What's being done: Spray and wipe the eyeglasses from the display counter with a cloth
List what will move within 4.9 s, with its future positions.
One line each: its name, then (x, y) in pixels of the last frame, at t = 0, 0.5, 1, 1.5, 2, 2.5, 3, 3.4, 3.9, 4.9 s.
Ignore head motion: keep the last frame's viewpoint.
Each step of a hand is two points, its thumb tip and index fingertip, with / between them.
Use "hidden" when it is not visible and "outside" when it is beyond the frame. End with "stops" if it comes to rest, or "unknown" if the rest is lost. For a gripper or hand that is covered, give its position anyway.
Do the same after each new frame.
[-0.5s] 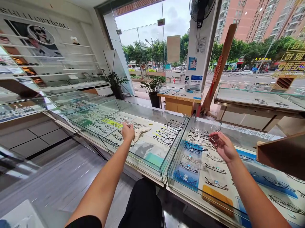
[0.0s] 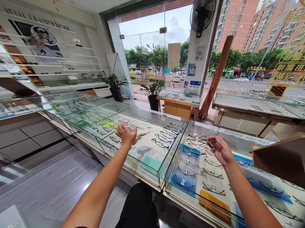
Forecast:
thin-framed eyeglasses: (212, 141) (213, 142) (215, 139) (212, 139) (211, 139) (211, 142) (215, 141) (214, 141) (212, 137) (206, 139)
beige cleaning cloth: (139, 135) (142, 123) (190, 125) (197, 135) (199, 139) (201, 140) (204, 141) (204, 143) (200, 131) (202, 134)
left hand: (135, 127)/(127, 123) (142, 125)/(142, 124) (187, 114)/(191, 117) (196, 127)/(196, 126) (199, 130)/(201, 131) (200, 133)/(202, 134) (200, 134)/(200, 135) (201, 134)/(202, 137) (199, 128)/(199, 126) (207, 136)/(203, 135)
right hand: (215, 137)/(213, 138) (217, 136)/(214, 137) (219, 135)/(216, 137) (215, 135)/(214, 138) (214, 137)/(212, 140) (214, 137)/(212, 139) (222, 135)/(219, 138) (219, 136)/(217, 138) (218, 134)/(215, 137) (206, 140)/(204, 144)

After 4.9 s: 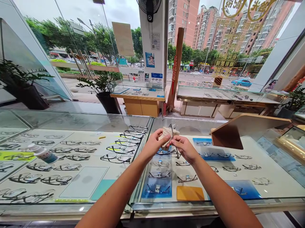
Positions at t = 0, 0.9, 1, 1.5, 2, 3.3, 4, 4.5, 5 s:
beige cleaning cloth: (167, 135) (171, 133) (171, 134) (169, 136) (169, 137) (173, 146) stops
left hand: (172, 136)/(169, 134) (169, 135)/(170, 136) (171, 138)/(169, 134) (169, 138)/(169, 137) (168, 134)/(169, 139) (175, 140)/(175, 149) (178, 143)/(176, 144) (174, 136)/(177, 137) (176, 138)/(177, 136)
right hand: (172, 140)/(171, 145) (171, 142)/(169, 145) (170, 142)/(168, 146) (171, 141)/(169, 144) (171, 142)/(169, 145) (177, 134)/(176, 136) (175, 135)/(173, 137) stops

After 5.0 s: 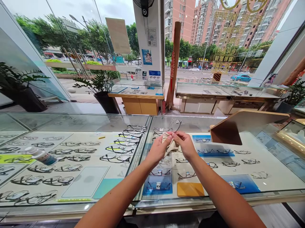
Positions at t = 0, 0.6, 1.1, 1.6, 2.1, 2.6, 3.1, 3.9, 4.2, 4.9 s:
thin-framed eyeglasses: (172, 136) (173, 136) (172, 136) (170, 137) (170, 136) (170, 137) (192, 127) (179, 133) (181, 133) (193, 104)
beige cleaning cloth: (172, 144) (173, 145) (172, 145) (171, 147) (171, 148) (171, 146) (173, 154) (171, 137) (175, 138) (212, 165)
left hand: (174, 136)/(175, 134) (176, 142)/(179, 137) (171, 136)/(175, 137) (170, 135)/(175, 136) (170, 135)/(175, 137) (170, 134)/(174, 138) (169, 135)/(174, 142) (174, 140)/(174, 133) (177, 145)/(181, 140) (211, 176)/(210, 159)
right hand: (172, 134)/(169, 137) (176, 131)/(172, 132) (174, 133)/(172, 134) (174, 133)/(172, 134) (174, 134)/(172, 134) (174, 134)/(173, 133) (196, 122)/(194, 123) (180, 129)/(181, 132) (181, 129)/(182, 132) (194, 108)/(196, 111)

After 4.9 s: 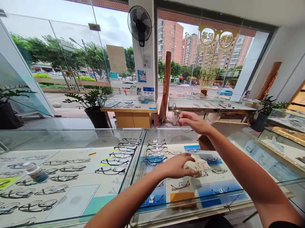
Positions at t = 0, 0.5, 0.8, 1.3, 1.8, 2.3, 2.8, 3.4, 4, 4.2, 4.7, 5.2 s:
thin-framed eyeglasses: (178, 118) (170, 122) (161, 122) (163, 122) (160, 113) (158, 112) (159, 111) (161, 111) (160, 111) stops
beige cleaning cloth: (198, 167) (185, 166) stops
left hand: (196, 174)/(196, 161) (147, 126)/(143, 117) (166, 132)/(161, 115) (164, 129)/(161, 118) (152, 120)/(146, 107) (151, 117)/(140, 104) (151, 116)/(141, 105) (153, 117)/(145, 105) (154, 117)/(145, 107) stops
right hand: (179, 121)/(181, 123) (176, 121)/(177, 126) (169, 123)/(168, 126) (171, 123)/(170, 126) (168, 120)/(175, 104) stops

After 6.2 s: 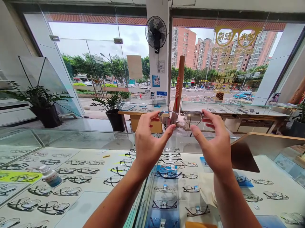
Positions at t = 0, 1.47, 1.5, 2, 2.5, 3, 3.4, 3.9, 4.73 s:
thin-framed eyeglasses: (181, 118) (178, 118) (178, 118) (179, 118) (178, 119) (178, 119) (172, 117) (176, 120) (173, 148)
left hand: (174, 125)/(162, 113) (174, 125)/(158, 112) (174, 125)/(158, 112) (174, 124)/(158, 112) (173, 126)/(154, 110) (171, 125)/(152, 111) (168, 121)/(150, 109) (173, 126)/(154, 111) (170, 151)/(160, 139)
right hand: (194, 126)/(201, 110) (192, 127)/(198, 110) (191, 127)/(198, 110) (192, 127)/(199, 110) (201, 122)/(205, 110) (205, 118)/(200, 115) (197, 118)/(191, 117) (203, 118)/(196, 118) (191, 147)/(185, 144)

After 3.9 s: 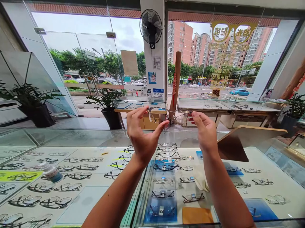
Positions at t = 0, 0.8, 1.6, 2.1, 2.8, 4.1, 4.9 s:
thin-framed eyeglasses: (169, 116) (170, 145) (172, 148) (172, 148) (176, 150) (175, 173) (175, 173)
left hand: (167, 121)/(149, 107) (166, 145)/(156, 134) (173, 151)/(169, 137) (173, 151)/(170, 138) (174, 153)/(169, 137) (171, 169)/(170, 171) (168, 172)/(168, 173)
right hand: (194, 113)/(189, 114) (185, 140)/(180, 138) (177, 148)/(177, 148) (178, 148)/(177, 150) (177, 150)/(176, 151) (189, 140)/(188, 140) (183, 143)/(185, 144)

